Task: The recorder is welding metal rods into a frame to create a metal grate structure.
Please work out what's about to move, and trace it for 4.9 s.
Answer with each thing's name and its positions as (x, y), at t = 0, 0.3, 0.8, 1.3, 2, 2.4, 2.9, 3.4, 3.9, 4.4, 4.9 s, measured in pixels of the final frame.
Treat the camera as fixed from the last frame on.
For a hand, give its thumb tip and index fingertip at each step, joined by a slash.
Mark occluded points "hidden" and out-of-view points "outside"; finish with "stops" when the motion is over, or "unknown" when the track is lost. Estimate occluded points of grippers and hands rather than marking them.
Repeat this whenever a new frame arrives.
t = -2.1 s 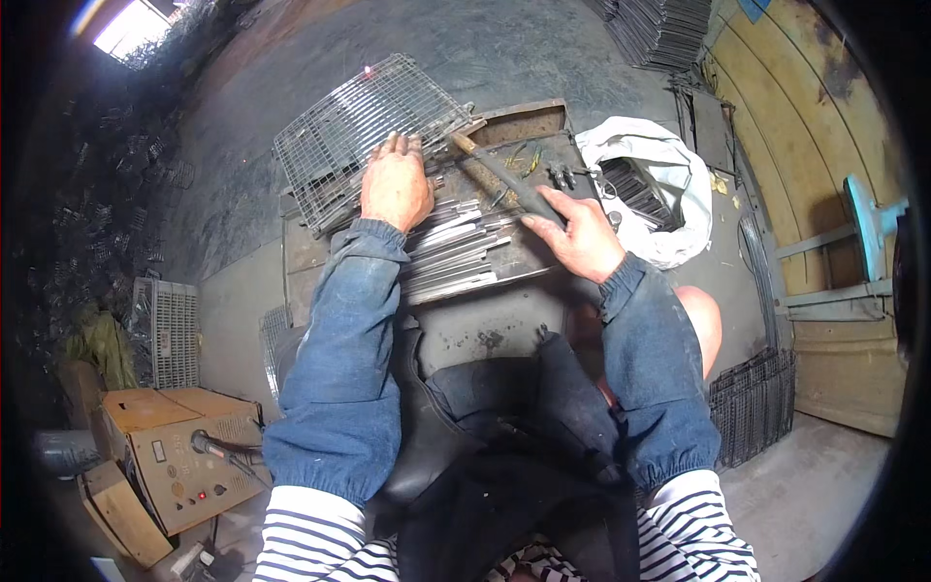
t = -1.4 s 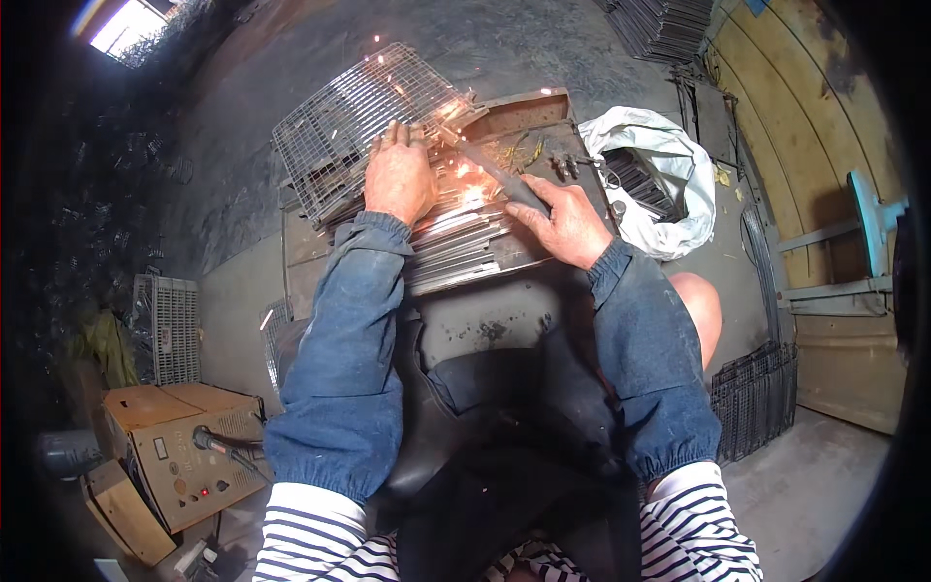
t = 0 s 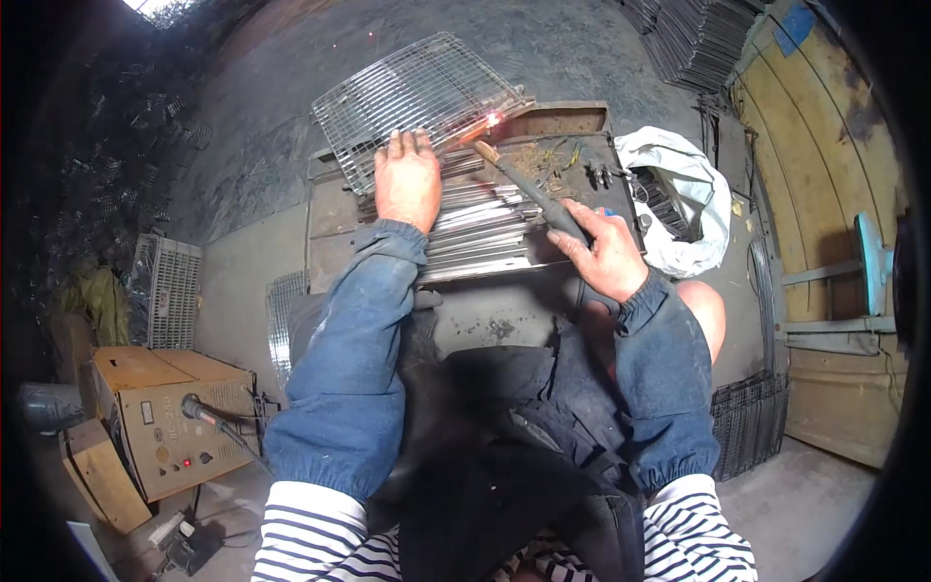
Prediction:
welding torch: (532, 191) (517, 178) (506, 177) (506, 178) (476, 198) (474, 199) (513, 195) (521, 199) (519, 199) (545, 182) (537, 162)
wire mesh panel: (417, 105) (414, 104) (414, 105) (412, 105) (412, 103) (410, 103) (395, 105) (400, 106) (393, 106) (409, 108) (414, 106)
metal welding jig frame: (419, 113) (415, 114) (414, 115) (412, 115) (413, 111) (411, 110) (393, 115) (396, 115) (390, 115) (405, 118) (411, 118)
left hand: (421, 159)/(415, 132) (426, 156)/(418, 128) (426, 156)/(417, 127) (427, 166)/(419, 147) (381, 184)/(376, 151) (387, 191)/(378, 180) (418, 193)/(408, 146) (414, 188)/(409, 146) (413, 191)/(408, 158) (351, 163)/(356, 155) (350, 155)/(349, 148)
right hand: (556, 236)/(564, 201) (535, 215)/(544, 187) (526, 213)/(537, 185) (524, 212)/(532, 187) (495, 235)/(497, 201) (494, 235)/(496, 203) (538, 241)/(546, 203) (546, 242)/(553, 210) (545, 241)/(550, 208) (573, 227)/(581, 198) (555, 195)/(565, 169)

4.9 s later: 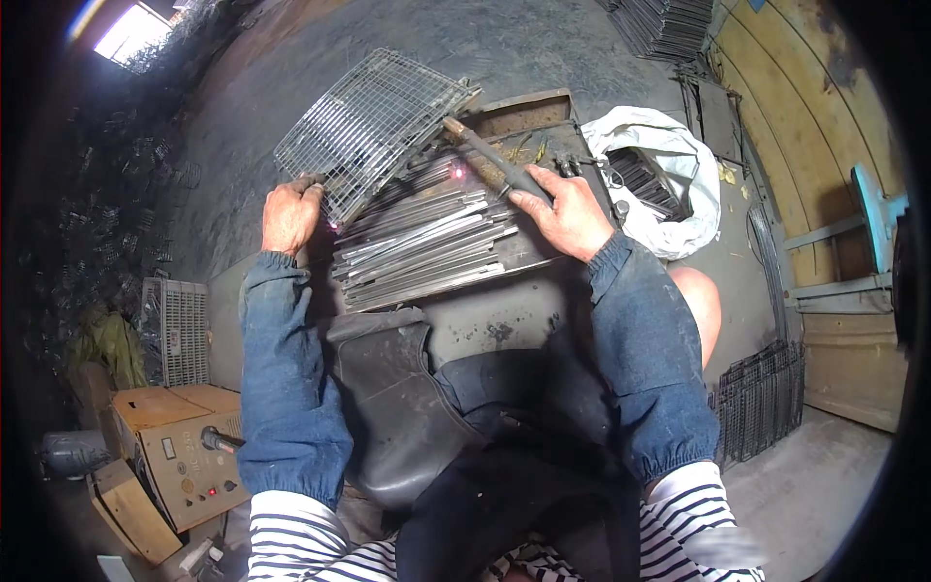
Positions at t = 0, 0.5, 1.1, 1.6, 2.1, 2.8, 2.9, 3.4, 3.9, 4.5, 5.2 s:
welding torch: (502, 164) (504, 161) (502, 162) (527, 202) (508, 156) hidden hidden hidden (560, 200) (560, 200) hidden
wire mesh panel: (372, 128) (370, 128) (367, 130) (364, 135) (358, 134) (497, 194) (532, 204) (613, 161) (770, 230) (729, 411) hidden
metal welding jig frame: (375, 138) (373, 137) (370, 138) (368, 145) (361, 159) (348, 153) (348, 153) (348, 153) (348, 153) (348, 153) (361, 154)
left hand: (316, 187)/(317, 179) (318, 192)/(316, 185) (316, 187)/(317, 178) (307, 124)/(290, 109) (298, 162)/(276, 178) (395, 285)/(416, 281) (422, 296)/(446, 298) (494, 302)/(535, 292) (634, 299)/(661, 316) (275, 229)/(267, 178) (277, 197)/(282, 208)
right hand: (517, 198)/(528, 169) (510, 187)/(520, 162) (513, 188)/(518, 165) (562, 237)/(567, 207) (532, 196)/(537, 157) (500, 123)/(501, 80) (526, 133)/(543, 77) (531, 289)/(577, 171) (753, 264)/(816, 222) (784, 365)/(797, 343) (463, 243)/(435, 236)

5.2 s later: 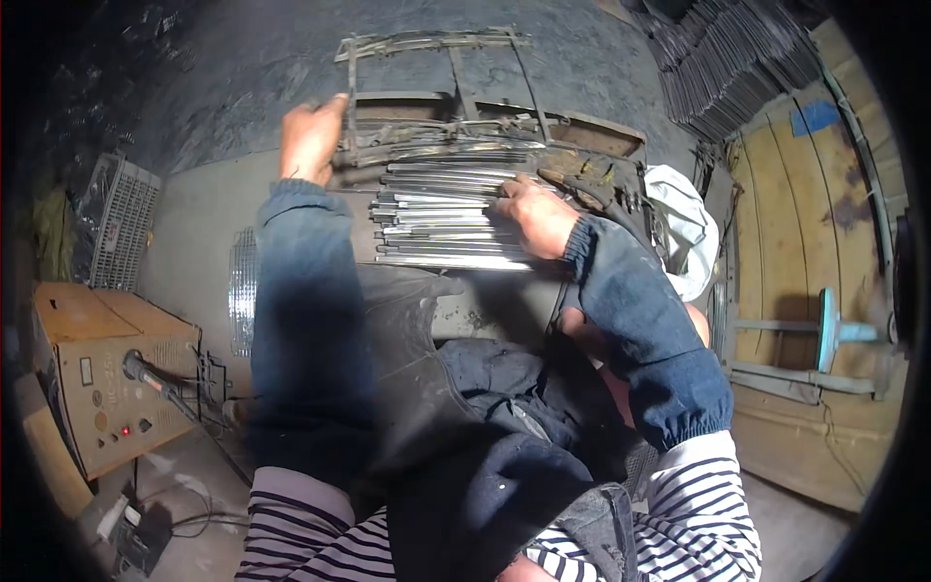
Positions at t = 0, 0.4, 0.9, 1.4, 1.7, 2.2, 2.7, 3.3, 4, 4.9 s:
flat metal rod: hidden (467, 223) (532, 71) (543, 59) (546, 70) (552, 84) (530, 73) stops
flat metal rod: hidden hidden hidden hidden hidden hidden hidden (473, 188) (510, 75) (499, 82)
flat metal rod: hidden hidden hidden hidden hidden hidden hidden hidden (494, 214) (479, 201)
left hand: (344, 96)/(333, 112) (370, 99)/(351, 103) (367, 114)/(357, 119) (370, 115)/(366, 124) (370, 112)/(366, 120) (372, 105)/(361, 106) (367, 106)/(362, 117) stops
right hand: (526, 229)/(498, 211) (534, 222)/(508, 202) (553, 116)/(561, 85) (553, 80)/(550, 70) (548, 73)/(543, 65) (545, 71)/(547, 62) (513, 224)/(496, 215) (535, 222)/(512, 201) (505, 75)/(504, 68) (527, 228)/(520, 217)

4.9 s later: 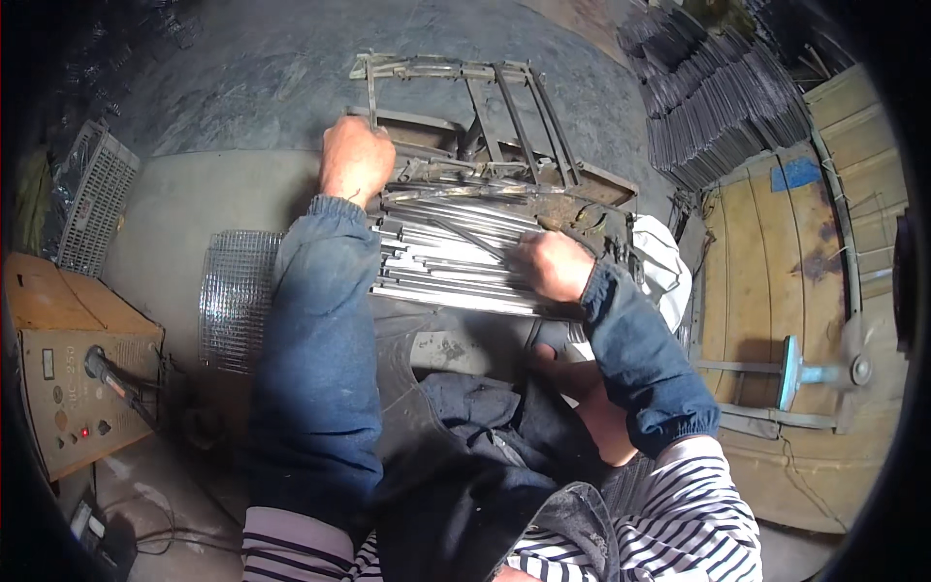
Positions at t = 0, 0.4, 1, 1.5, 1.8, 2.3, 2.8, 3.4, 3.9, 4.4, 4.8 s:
wire mesh panel: (240, 301) (240, 301) (240, 301) (240, 301) (240, 301) (240, 301) (240, 301) (240, 301) (240, 301) (240, 301) (257, 294)
flat metal rod: (477, 240) (497, 212) (474, 124) stops
flat metal rod: hidden hidden hidden hidden hidden hidden (479, 236) (484, 213) (427, 126) (432, 119) (437, 113)
left hand: (383, 129)/(368, 135) (382, 131)/(371, 136) (383, 136)/(374, 140) (381, 131)/(370, 135) (383, 132)/(371, 135) (385, 130)/(369, 136) (385, 129)/(371, 136) (391, 131)/(380, 137) (393, 137)/(377, 144) (348, 110)/(327, 129) (268, 356)/(265, 361)
right hand: (520, 271)/(514, 258) (538, 248)/(529, 229) (464, 121)/(466, 111) (485, 245)/(490, 231) (524, 281)/(508, 260) (530, 280)/(513, 255) (524, 280)/(522, 257) (524, 250)/(508, 225) (417, 113)/(423, 106) (449, 92)/(462, 60) (593, 249)/(594, 228)

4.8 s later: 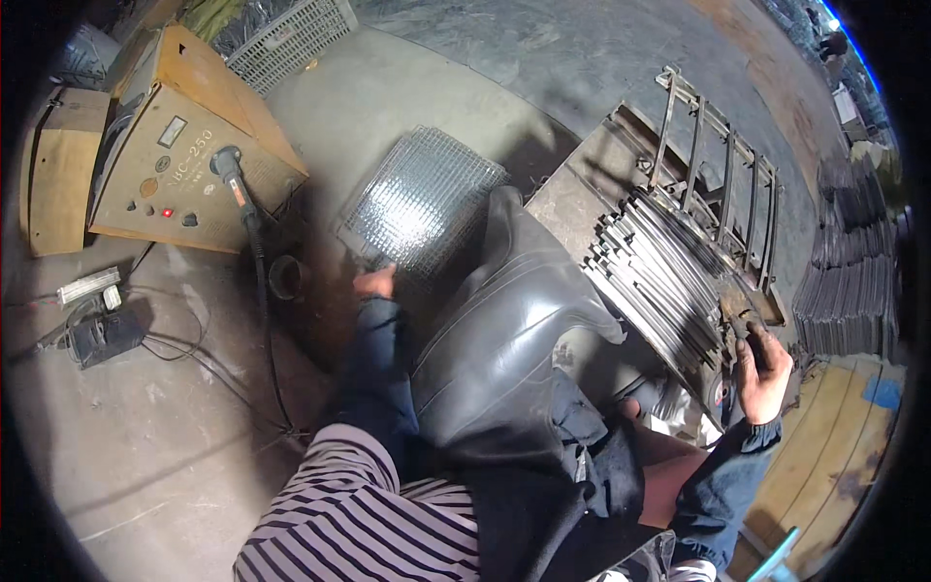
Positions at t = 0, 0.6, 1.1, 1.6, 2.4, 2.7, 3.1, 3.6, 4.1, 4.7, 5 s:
welding torch: (748, 313) hidden hidden (722, 347) (732, 355) (730, 349) (732, 352) (736, 352) (731, 328) stops
wire mesh panel: (419, 201) (700, 89) (738, 191) (774, 231) (759, 230) (759, 230) (753, 222) (760, 237) stops
metal welding jig frame: (713, 182) (713, 182) (713, 187) (731, 212) (710, 190) (710, 191) (705, 185) (713, 200) stops
left hand: (394, 260)/(385, 262) (485, 34)/(486, 37) (650, 126)/(629, 125) (734, 262)/(749, 222) (694, 243)/(721, 214) (694, 244)/(720, 213) (695, 244)/(712, 214) (707, 256)/(729, 220) unknown
right hand: (747, 344)/(755, 328) (755, 298)/(798, 249) (737, 271)/(758, 252) (719, 389)/(730, 380) (719, 399)/(728, 377) (720, 391)/(728, 368) (722, 389)/(730, 371) (720, 394)/(736, 372) (717, 369)/(731, 349) stops

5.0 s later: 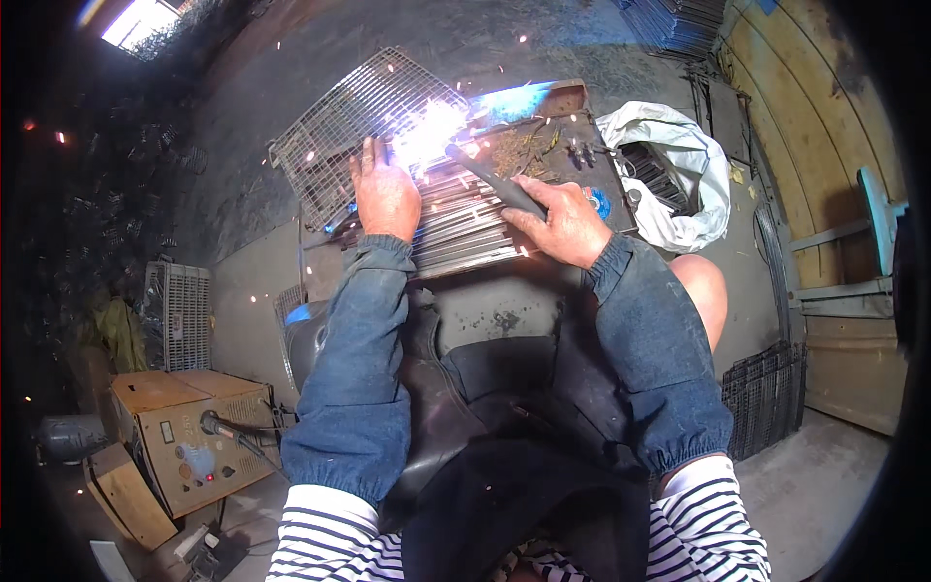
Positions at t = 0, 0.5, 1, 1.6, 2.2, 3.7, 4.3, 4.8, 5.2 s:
welding torch: (492, 179) (472, 189) (460, 202) (458, 197) (440, 217) (434, 224) (449, 212) (547, 154) (519, 153)
wire mesh panel: (370, 131) (363, 132) (368, 129) (364, 132) (368, 129) (368, 131) (364, 129) (386, 116) (387, 112)
metal welding jig frame: (371, 141) (366, 142) (371, 139) (367, 142) (371, 139) (371, 140) (368, 138) (389, 126) (390, 122)
left hand: (396, 175)/(386, 140) (369, 192)/(358, 158) (381, 184)/(370, 155) (380, 185)/(364, 160) (353, 211)/(343, 182) (357, 213)/(346, 184) (357, 214)/(345, 184) (415, 149)/(405, 130) (428, 155)/(421, 117)
right hand: (509, 217)/(514, 183) (496, 227)/(500, 191) (480, 237)/(482, 208) (484, 235)/(485, 200) (470, 252)/(471, 217) (463, 256)/(460, 226) (475, 246)/(474, 210) (574, 209)/(581, 175) (537, 194)/(547, 167)

